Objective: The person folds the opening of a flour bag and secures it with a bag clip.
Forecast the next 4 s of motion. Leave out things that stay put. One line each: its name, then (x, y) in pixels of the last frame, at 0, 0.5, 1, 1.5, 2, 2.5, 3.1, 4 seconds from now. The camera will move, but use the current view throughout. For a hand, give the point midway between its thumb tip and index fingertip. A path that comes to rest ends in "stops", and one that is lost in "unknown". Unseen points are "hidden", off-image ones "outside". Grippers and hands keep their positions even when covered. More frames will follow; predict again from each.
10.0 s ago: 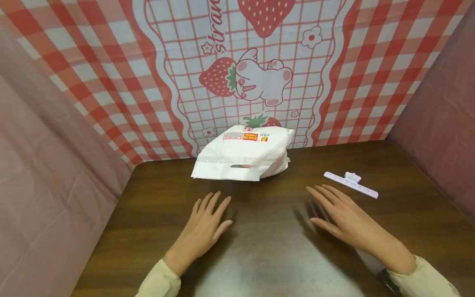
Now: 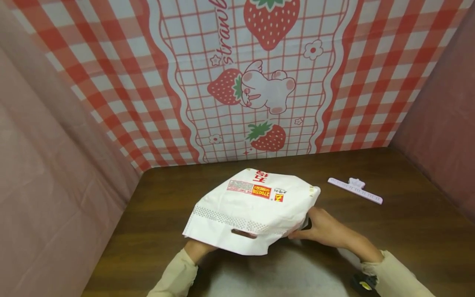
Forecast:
right hand: (294, 221) (296, 219) (307, 211) (330, 194) (287, 219) (289, 220) (286, 218) (279, 210)

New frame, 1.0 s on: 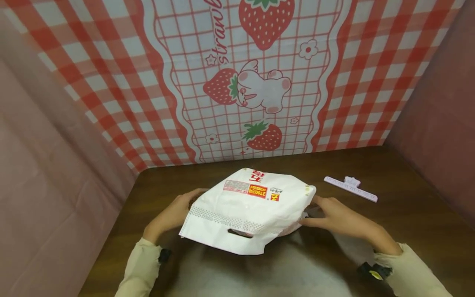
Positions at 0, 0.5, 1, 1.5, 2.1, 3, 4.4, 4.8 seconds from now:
white flour bag with red print: (250, 208) (250, 208) (250, 208) (251, 208) (251, 208) (252, 203) (252, 198) (251, 194)
right hand: (303, 210) (325, 192) (283, 218) (285, 219) (282, 217) (275, 210) (279, 175) (285, 175)

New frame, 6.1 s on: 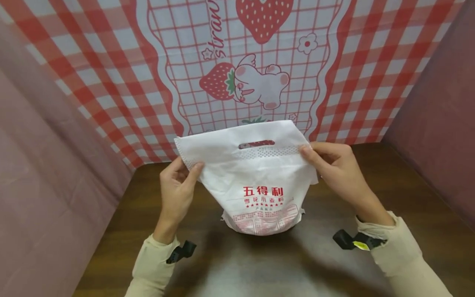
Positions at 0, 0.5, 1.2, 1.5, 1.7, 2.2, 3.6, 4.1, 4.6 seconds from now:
white flour bag with red print: (256, 177) (256, 178) (257, 178) (260, 177) (260, 177) (272, 179) (283, 191) (270, 190) (268, 189)
left hand: (207, 159) (206, 160) (195, 154) (198, 161) (218, 168) (271, 146) (289, 155) (278, 152) (277, 152)
right hand: (304, 154) (305, 161) (308, 161) (307, 161) (308, 160) (309, 163) (299, 169) (306, 175) (309, 175)

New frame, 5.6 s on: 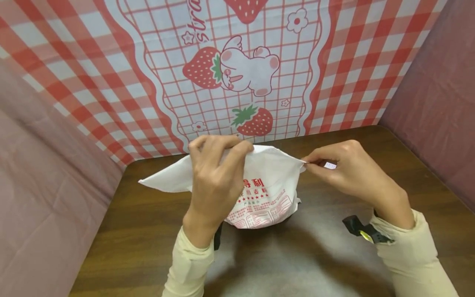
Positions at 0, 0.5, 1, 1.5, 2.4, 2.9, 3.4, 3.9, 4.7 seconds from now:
left hand: (253, 149) (252, 152) (250, 160) (248, 164) (248, 166) (250, 165) (252, 162) (245, 161) (254, 161)
right hand: (309, 166) (306, 166) (307, 169) (296, 164) (287, 164) (286, 165) (286, 166) (287, 168) (293, 171)

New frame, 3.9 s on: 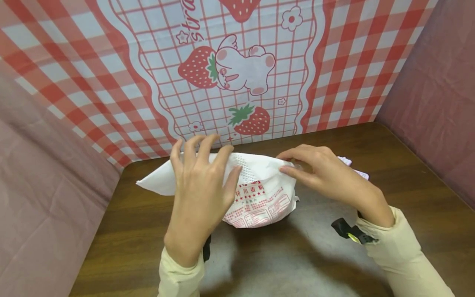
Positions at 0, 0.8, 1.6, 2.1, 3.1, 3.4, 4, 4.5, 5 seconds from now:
right hand: (284, 166) (290, 169) (282, 167) (252, 162) (261, 164) (267, 165) (280, 170) (287, 171) (295, 172)

